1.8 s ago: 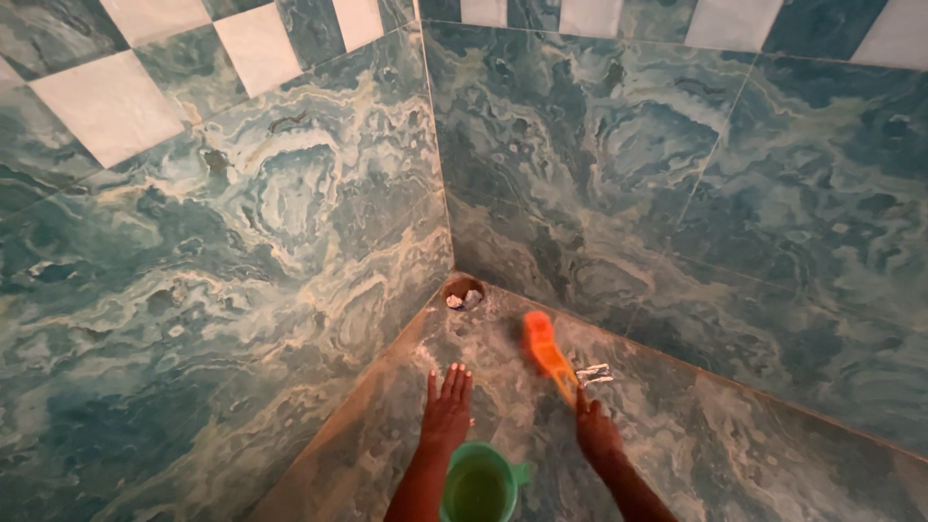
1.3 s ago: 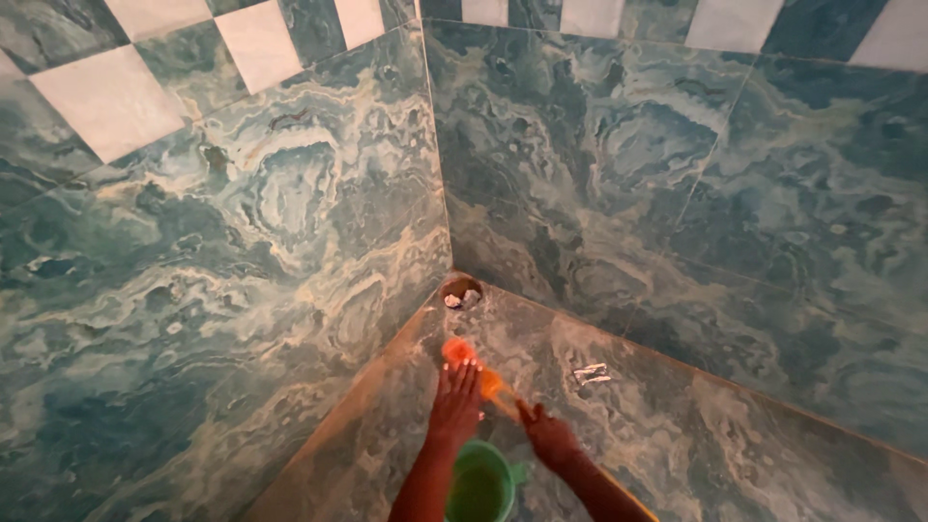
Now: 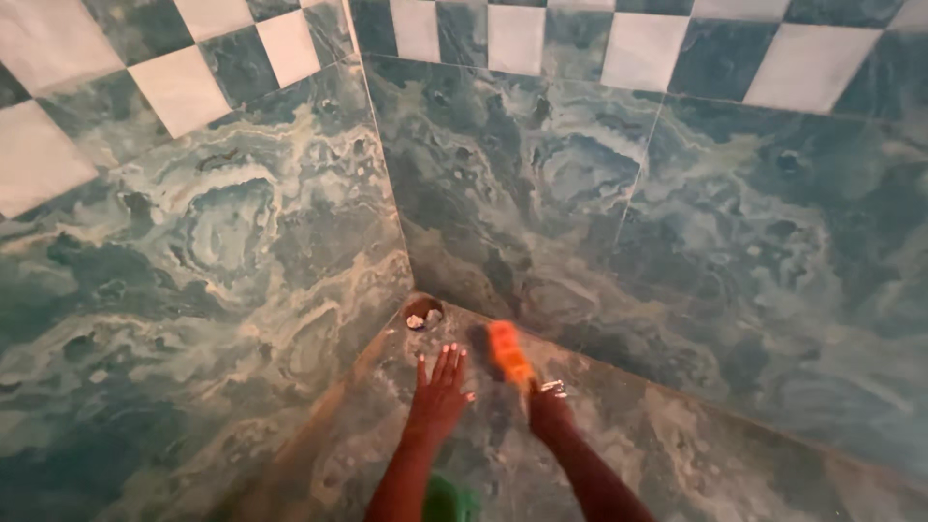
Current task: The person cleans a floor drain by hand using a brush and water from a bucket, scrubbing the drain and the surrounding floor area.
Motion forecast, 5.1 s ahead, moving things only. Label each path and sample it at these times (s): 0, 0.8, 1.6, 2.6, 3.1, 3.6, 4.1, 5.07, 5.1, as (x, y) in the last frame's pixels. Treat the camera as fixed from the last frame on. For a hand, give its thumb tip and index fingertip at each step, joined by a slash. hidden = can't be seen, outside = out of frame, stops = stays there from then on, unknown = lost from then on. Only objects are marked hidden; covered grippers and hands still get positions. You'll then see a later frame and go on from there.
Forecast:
orange long-handled scrub brush: (519, 377) (509, 364) (491, 360) (471, 360) (441, 351) (406, 364) (452, 347) (430, 366) (431, 366)
left hand: (471, 398)/(461, 354) (467, 360)/(465, 317) (424, 362)/(428, 326) (410, 350)/(412, 316) (401, 365)/(397, 326) (393, 366)/(388, 328) (421, 343)/(405, 316) (407, 349)/(394, 316) (407, 350)/(395, 316)
right hand: (535, 399)/(532, 367) (536, 407)/(527, 371) (513, 399)/(505, 361) (481, 403)/(486, 366) (446, 379)/(451, 351) (419, 410)/(423, 369) (466, 387)/(465, 349) (462, 401)/(453, 368) (460, 404)/(450, 372)

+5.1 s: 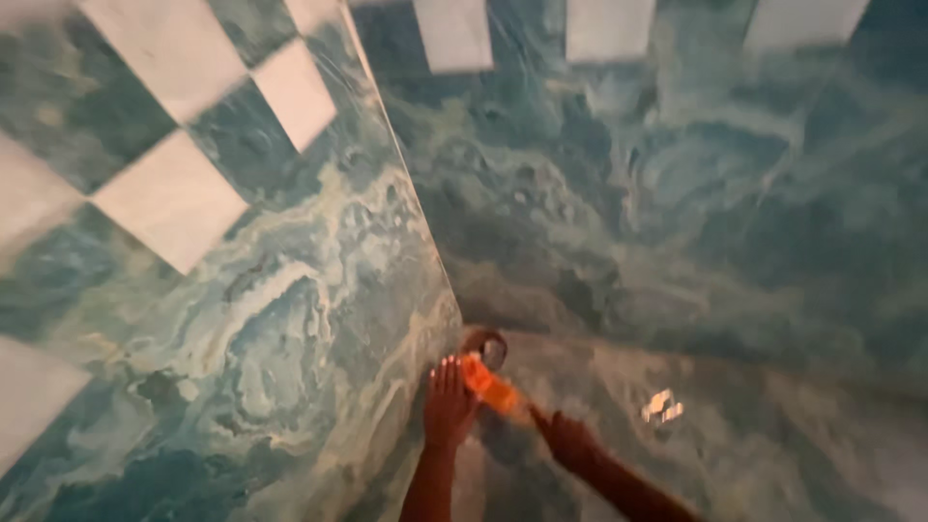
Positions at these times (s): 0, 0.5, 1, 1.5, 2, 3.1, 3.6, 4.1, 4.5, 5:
orange long-handled scrub brush: (509, 402) (546, 382) (541, 408) (527, 402) (593, 409) (575, 401) (598, 407) (564, 410) (567, 417) (528, 439)
large blue and white plastic packet: (493, 351) (493, 351) (493, 351) (493, 351) (493, 351) (493, 351) (493, 351) (488, 358) (478, 344) (529, 352)
left hand: (484, 393)/(460, 358) (487, 415)/(467, 377) (474, 412)/(460, 374) (479, 412)/(468, 375) (479, 393)/(483, 377) (503, 391)/(499, 378) (501, 393)/(500, 383) (484, 349)/(486, 348) (464, 333)/(466, 322) (515, 335)/(513, 325)
right hand: (555, 439)/(533, 404) (580, 426)/(564, 384) (581, 440)/(557, 403) (563, 442)/(545, 401) (641, 457)/(615, 410) (616, 452)/(594, 402) (646, 449)/(616, 406) (612, 461)/(586, 415) (618, 458)/(588, 413) (580, 490)/(549, 439)

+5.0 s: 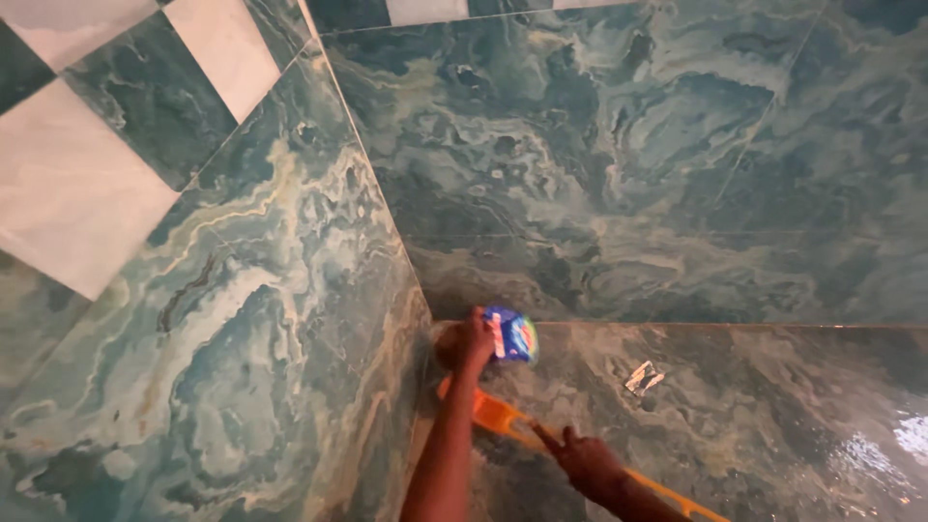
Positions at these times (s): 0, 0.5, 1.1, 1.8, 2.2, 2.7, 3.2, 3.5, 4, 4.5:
orange long-handled scrub brush: (518, 425) (540, 396) (513, 406) (505, 410) (543, 355) (512, 357) (496, 382) (529, 371) (521, 395) (555, 370)
large blue and white plastic packet: (509, 335) (626, 378) stops
left hand: (490, 319)/(486, 309) (550, 338)/(541, 299) (457, 383)/(449, 353) (439, 400)/(432, 369) (443, 400)/(437, 373) (440, 393)/(434, 371) (447, 391)/(445, 381) (435, 397)/(435, 395) (438, 398)/(433, 371) (461, 378)/(462, 369)
right hand: (576, 466)/(540, 421) (589, 431)/(560, 393) (560, 441)/(531, 399) (549, 448)/(521, 405) (581, 383)/(560, 349) (555, 384)/(527, 353) (548, 415)/(513, 373) (578, 397)/(547, 364) (575, 430)/(542, 391) (604, 399)/(574, 365)

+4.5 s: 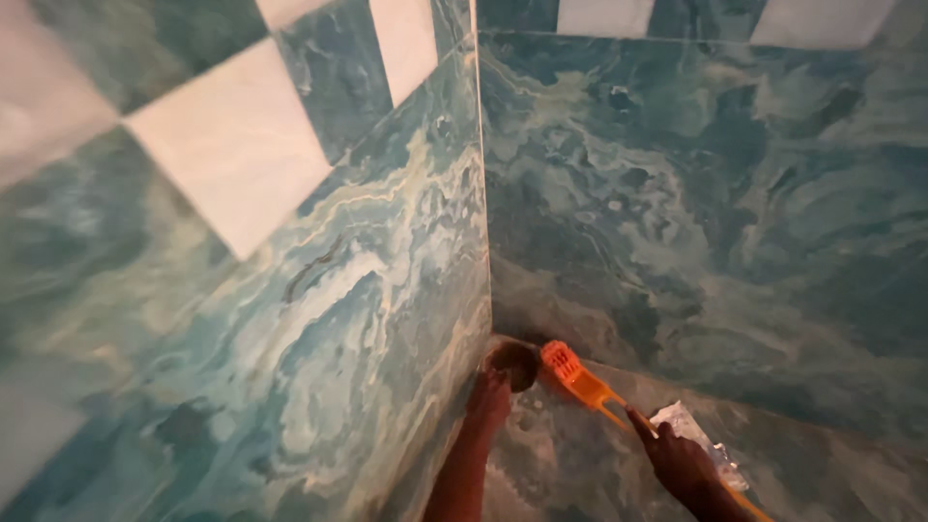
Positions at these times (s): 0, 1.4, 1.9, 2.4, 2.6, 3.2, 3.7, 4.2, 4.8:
orange long-handled scrub brush: (609, 403) (627, 414) (627, 412) (578, 433) (548, 425) (577, 458) (547, 441) (621, 396) (580, 379)
small white sachet: hidden hidden (514, 371) (548, 347) (561, 358) (618, 415) (611, 393) (503, 344) (499, 358)
left hand: (506, 388)/(508, 380) (519, 373)/(515, 373) (509, 358)/(508, 358) (532, 334)/(536, 329) (547, 353)/(551, 343) (596, 407)/(613, 372) (591, 395)/(594, 366) (484, 334)/(486, 324) (484, 357)/(483, 360)
right hand: (659, 447)/(632, 404) (688, 475)/(648, 422) (685, 473)/(656, 421) (636, 491)/(609, 437) (606, 475)/(576, 429) (628, 513)/(601, 456) (604, 496)/(589, 463) (665, 452)/(647, 406) (630, 421)/(603, 379)

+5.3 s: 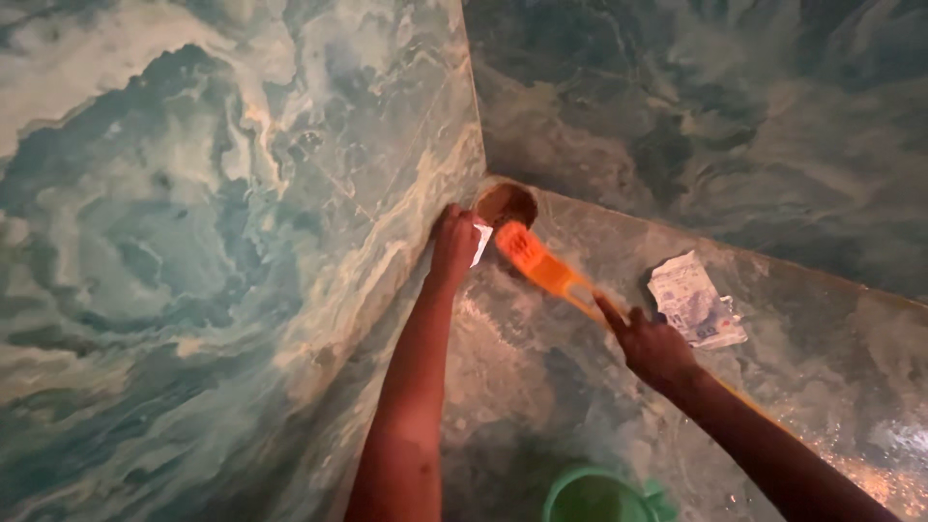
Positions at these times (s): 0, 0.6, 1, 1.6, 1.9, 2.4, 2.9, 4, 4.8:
orange long-handled scrub brush: (576, 290) (583, 260) (536, 325) (583, 259) (554, 315) (551, 243) (527, 268) (572, 246) (597, 243)
small white sachet: (480, 242) (514, 188) (575, 228) (656, 256) stops
left hand: (472, 226)/(477, 223) (493, 188)/(490, 187) (569, 228)/(576, 225) (452, 210)/(456, 184) (485, 258)/(491, 223) (469, 276)/(474, 246) (476, 277)/(479, 248) (498, 270)/(500, 239) (482, 283)/(481, 251)
right hand: (632, 339)/(604, 291) (623, 317)/(610, 269) (587, 369)/(557, 323) (614, 317)/(607, 268) (608, 372)/(586, 319) (588, 289)/(575, 246) (571, 320)/(552, 268) (609, 288)/(595, 244) (630, 277)/(612, 243)

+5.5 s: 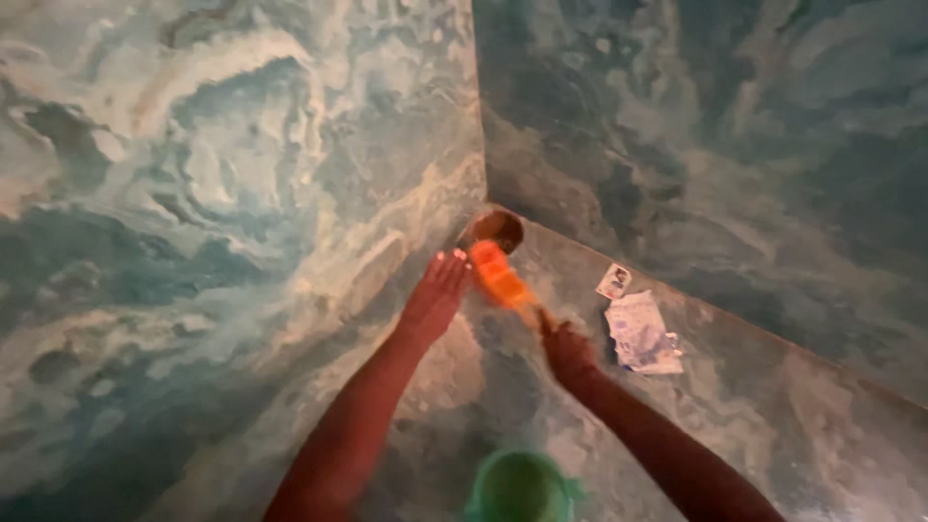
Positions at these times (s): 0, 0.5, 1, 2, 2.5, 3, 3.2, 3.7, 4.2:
orange long-handled scrub brush: (521, 302) (551, 269) (547, 303) (539, 267) (500, 259) (500, 272) (513, 255) (560, 272) (499, 311)
left hand: (455, 292)/(464, 266) (452, 289)/(455, 264) (454, 298)/(456, 274) (477, 309)/(461, 271) (453, 295)/(450, 266) (450, 305)/(445, 275) (447, 304)/(445, 277) (449, 308)/(445, 279) (467, 316)/(452, 281)
right hand: (556, 343)/(540, 305) (574, 308)/(571, 271) (578, 353)/(568, 307) (567, 307)/(559, 270) (515, 305)/(514, 265) (516, 324)/(515, 282) (528, 295)/(528, 262) (587, 318)/(577, 277) (533, 352)/(523, 310)

